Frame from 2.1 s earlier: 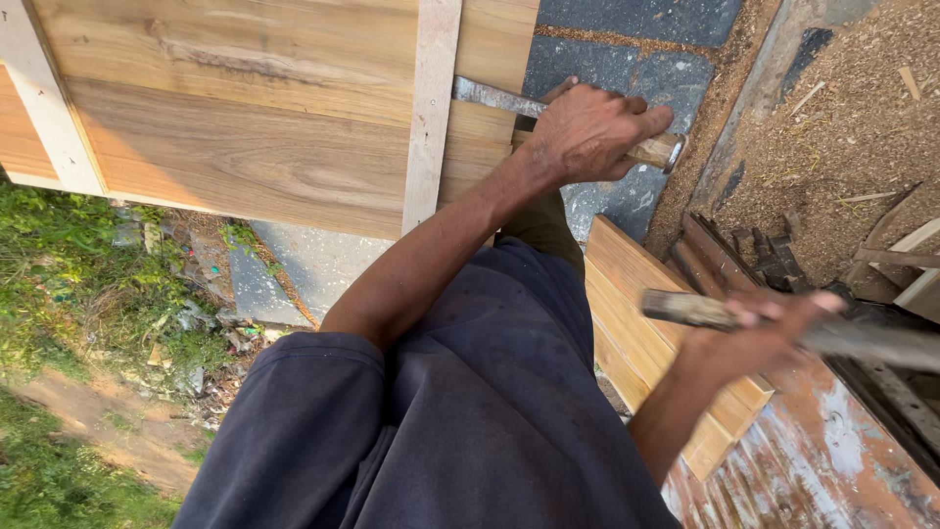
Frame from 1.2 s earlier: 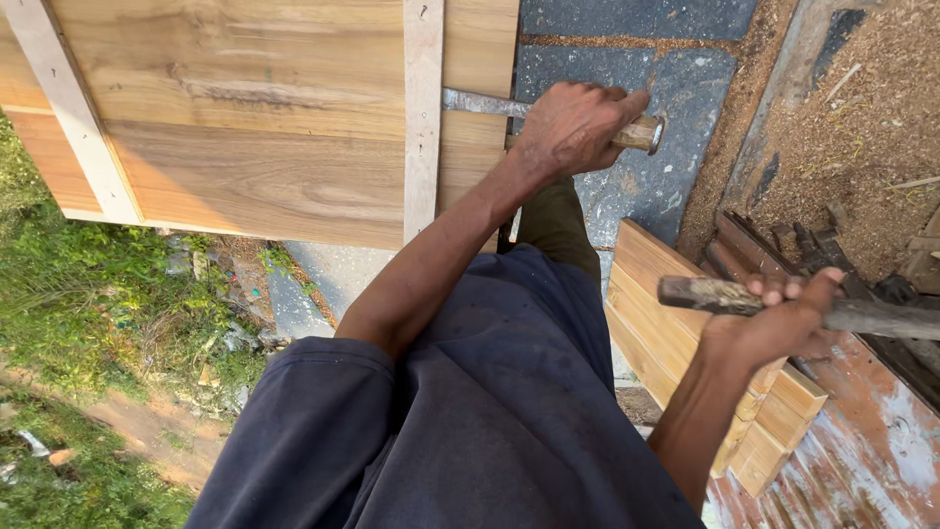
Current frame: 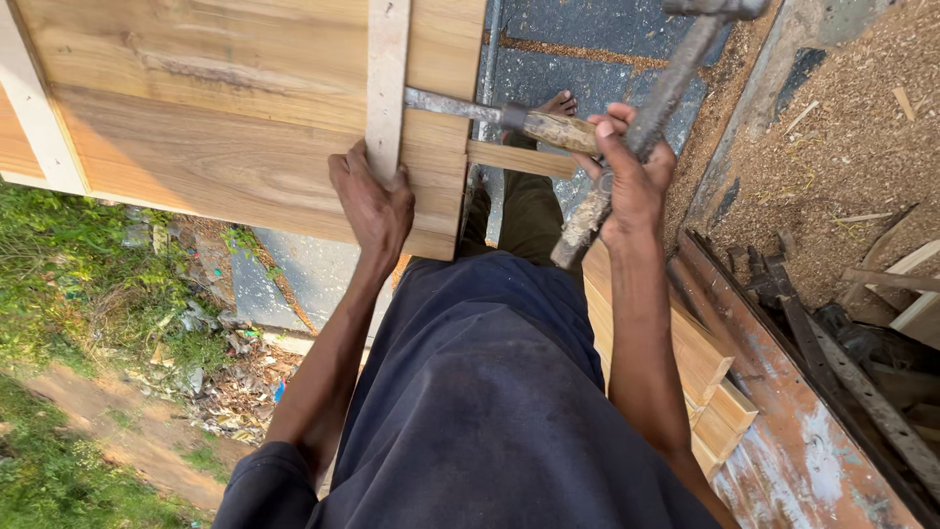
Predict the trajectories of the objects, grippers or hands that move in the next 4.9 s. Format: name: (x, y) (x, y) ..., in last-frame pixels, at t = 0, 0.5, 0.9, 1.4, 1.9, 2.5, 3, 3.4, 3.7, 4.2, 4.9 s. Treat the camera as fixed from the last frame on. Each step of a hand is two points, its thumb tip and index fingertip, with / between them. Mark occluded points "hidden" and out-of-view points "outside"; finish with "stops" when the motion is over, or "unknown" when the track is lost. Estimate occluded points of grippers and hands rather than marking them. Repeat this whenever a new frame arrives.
wooden-handled chisel: (514, 118) (538, 114) (536, 116) (536, 105) (560, 94) (553, 89) (554, 94) (582, 125) (441, 202) (207, 432) outside
ball-peen hammer: (646, 125) (725, 170) (624, 237) (671, 218) (345, 132) (281, 164) (281, 164) (281, 164) (281, 164) (281, 136) (863, 237)
left hand: (404, 168)/(370, 141) (574, 122)/(595, 97) (587, 130)/(592, 118) (585, 124)/(595, 101) (572, 169)/(579, 88) (575, 155)/(553, 57) (576, 147)/(553, 57) (597, 140)/(605, 81) (471, 208)/(461, 177) (224, 366)/(223, 369) (657, 12)/(670, 9)
right hand: (603, 127)/(612, 109) (686, 164)/(701, 158) (600, 239)/(609, 240) (619, 224)/(639, 227) (363, 138)/(337, 105) outside/(598, 7) (617, 58)/(623, 69) (608, 166)/(641, 140) (522, 93)/(524, 91) (297, 159)/(286, 127) (799, 218)/(801, 233)

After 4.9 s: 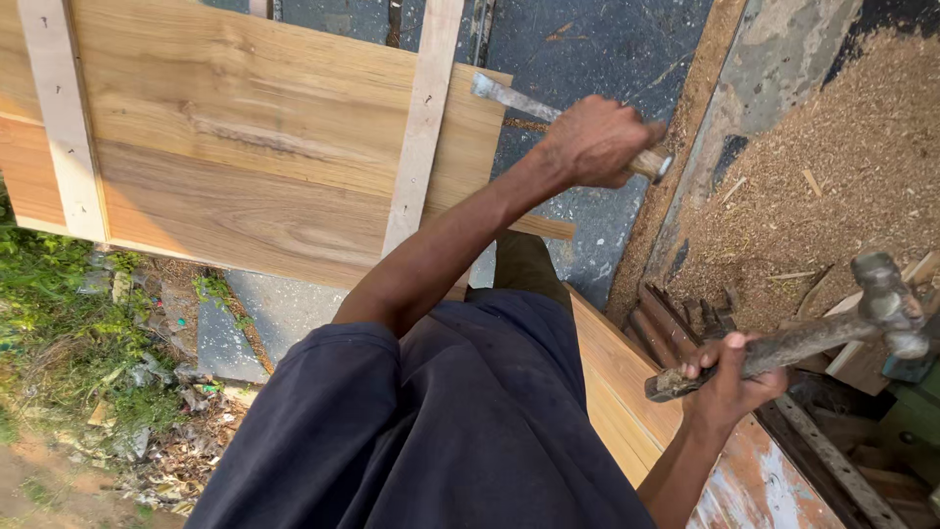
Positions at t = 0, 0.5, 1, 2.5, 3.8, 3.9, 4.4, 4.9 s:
wooden-handled chisel: (570, 123) (558, 120) (554, 109) (509, 151) (554, 121) (546, 113) (535, 116) (535, 122)
ball-peen hammer: (786, 348) (860, 398) (783, 311) (690, 287) (786, 295) (625, 228) (625, 229) (665, 220)
left hand: (623, 144)/(634, 143) (610, 148)/(615, 127) (601, 133)/(613, 117) (573, 164)/(544, 158) (592, 127)/(606, 116) (600, 131)/(606, 116) (580, 131)/(587, 117) (581, 132)/(584, 118)
right hand: (736, 332)/(738, 343) (917, 389)/(850, 388) (733, 272)/(741, 281) (659, 275)/(674, 280) (750, 265)/(770, 265) (600, 239)/(622, 223) (606, 237)/(626, 231) (689, 222)/(682, 215)

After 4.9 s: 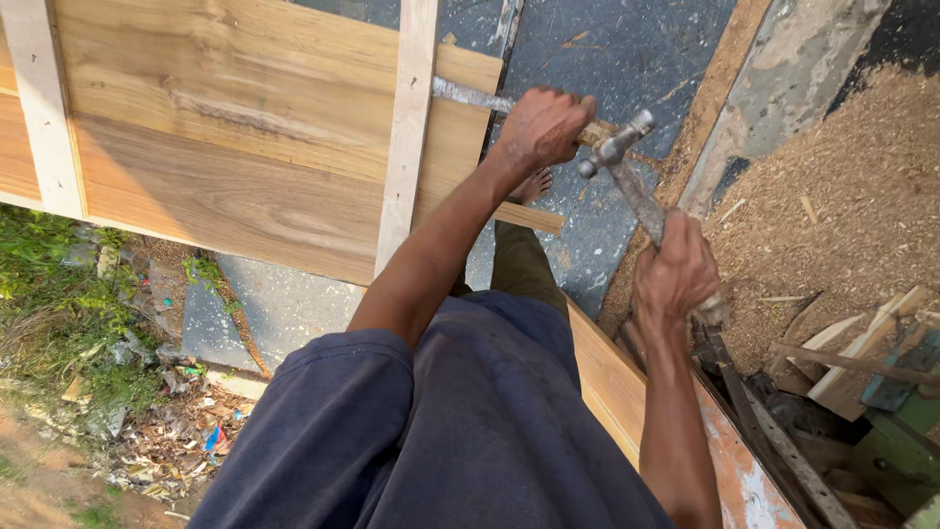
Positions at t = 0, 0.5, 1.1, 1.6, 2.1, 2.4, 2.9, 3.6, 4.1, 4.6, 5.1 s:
wooden-handled chisel: (526, 110) (522, 100) (520, 102) (348, 216) (338, 210) (278, 158) (214, 136) (214, 136) (214, 136) (214, 136) hidden
ball-peen hammer: (654, 217) (671, 220) (652, 213) (560, 133) (471, 106) (498, 69) outside (470, 69) (410, 131) (348, 174) (348, 174)
pale wooden strip with nails: (407, 125) (407, 125) (407, 125) (400, 123) (404, 102) (480, 91) stops
left hand: (573, 124)/(576, 109) (564, 113)/(567, 108) (568, 115)/(572, 117) (437, 174)/(411, 166) (413, 157)/(378, 144) (330, 107)/(311, 87) (394, 156)/(332, 110) (385, 159)/(326, 115) (360, 160)/(321, 128) (339, 259)/(293, 246) (434, 262)/(412, 242)
right hand: (676, 220)/(669, 213) (660, 221)/(669, 219) (657, 232)/(663, 226) (542, 154)/(552, 151) (458, 119)/(478, 125) (486, 60)/(500, 91) outside/(488, 12) (457, 55)/(475, 84) (390, 109)/(412, 135) (483, 195)/(476, 171) outside

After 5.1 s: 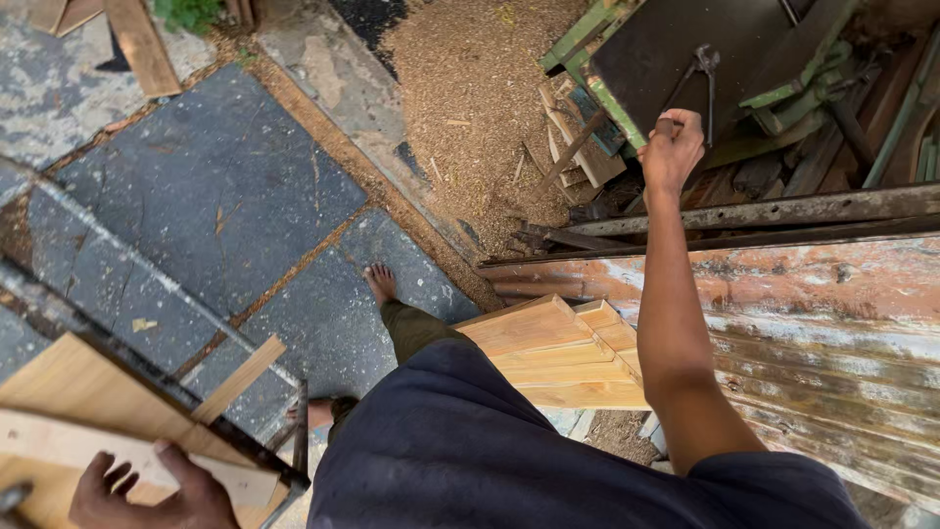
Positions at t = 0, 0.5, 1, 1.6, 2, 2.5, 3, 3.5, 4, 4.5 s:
metal pincers: (693, 96) (634, 112) (586, 126) (77, 354) (14, 301) outside outside outside (1, 219) (26, 171)
left hand: (164, 462)/(117, 469) (422, 475)/(447, 424) outside (141, 329)/(97, 330) (142, 300)/(53, 302) (190, 355)/(112, 358) (205, 365)/(125, 350) (203, 356)/(128, 345) stops
right hand: (663, 115)/(667, 114) (588, 74)/(641, 81) (514, 98)/(522, 111) (3, 276)/(69, 328) outside outside outside outside outside outside

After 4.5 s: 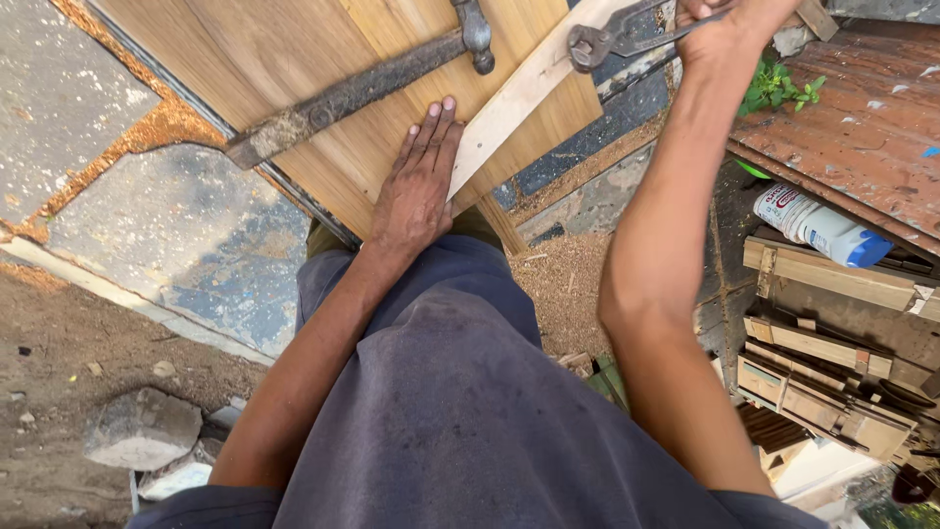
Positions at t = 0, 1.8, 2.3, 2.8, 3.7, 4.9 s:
ball-peen hammer: (360, 91) (360, 91) (360, 91) (360, 91) (461, 259) (575, 376)
pale wooden strip with nails: (529, 85) (546, 89) (459, 100) (2, 160) (399, 195) (504, 145)
metal pincers: (646, 26) (633, 366) (620, 352) (490, 210) outside outside
left hand: (443, 203)/(456, 132) (617, 72)/(665, 77) unknown
right hand: outside (687, 398)/(693, 361) (671, 385)/(660, 368) (366, 294)/(398, 287) (438, 272)/(444, 257) (544, 368)/(539, 358)

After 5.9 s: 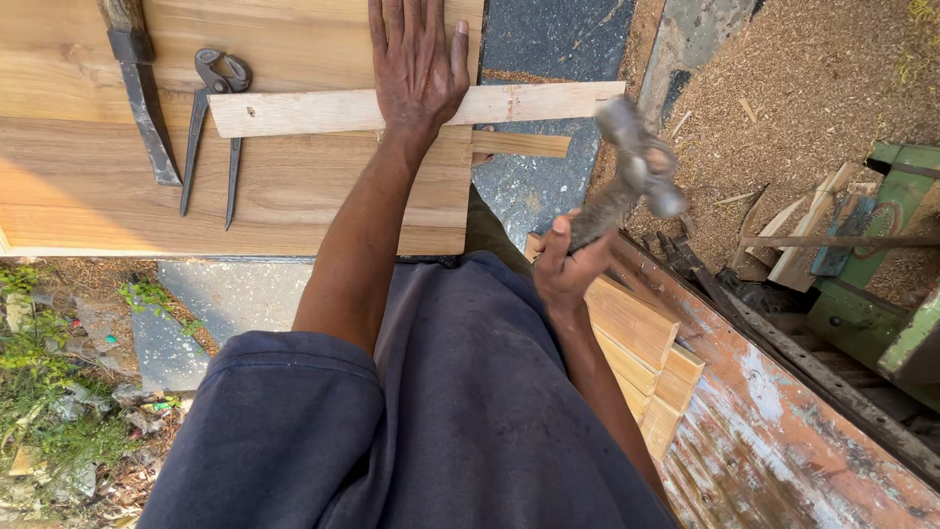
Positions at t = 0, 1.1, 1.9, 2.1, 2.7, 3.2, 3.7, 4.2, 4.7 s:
ball-peen hammer: (602, 213) (605, 230) (566, 192) (556, 210) (495, 110) (407, 90) stops
pale wooden strip with nails: (419, 107) (318, 213) (313, 202) (315, 207) (319, 222) (293, 179) (293, 179) (295, 179) (295, 195)
metal pincers: (214, 129) (214, 129) (214, 129) (214, 129) (214, 129) (214, 135) (268, 141) (399, 175) (369, 167)
left hand: (461, 24)/outside (377, 202)/(362, 144) (365, 202)/(357, 146) (366, 202)/(357, 147) (330, 206)/(321, 196) (191, 126)/(140, 115) (260, 114)/(232, 114) (316, 230)/(265, 220) (313, 236)/(262, 211)
right hand: (554, 215)/(566, 209) (580, 235)/(582, 239) (535, 217)/(541, 212) (523, 218)/(538, 208) (469, 147)/(485, 132) (437, 177)/(442, 148) (410, 231)/(404, 195) (387, 201)/(380, 196) (339, 180)/(352, 184)

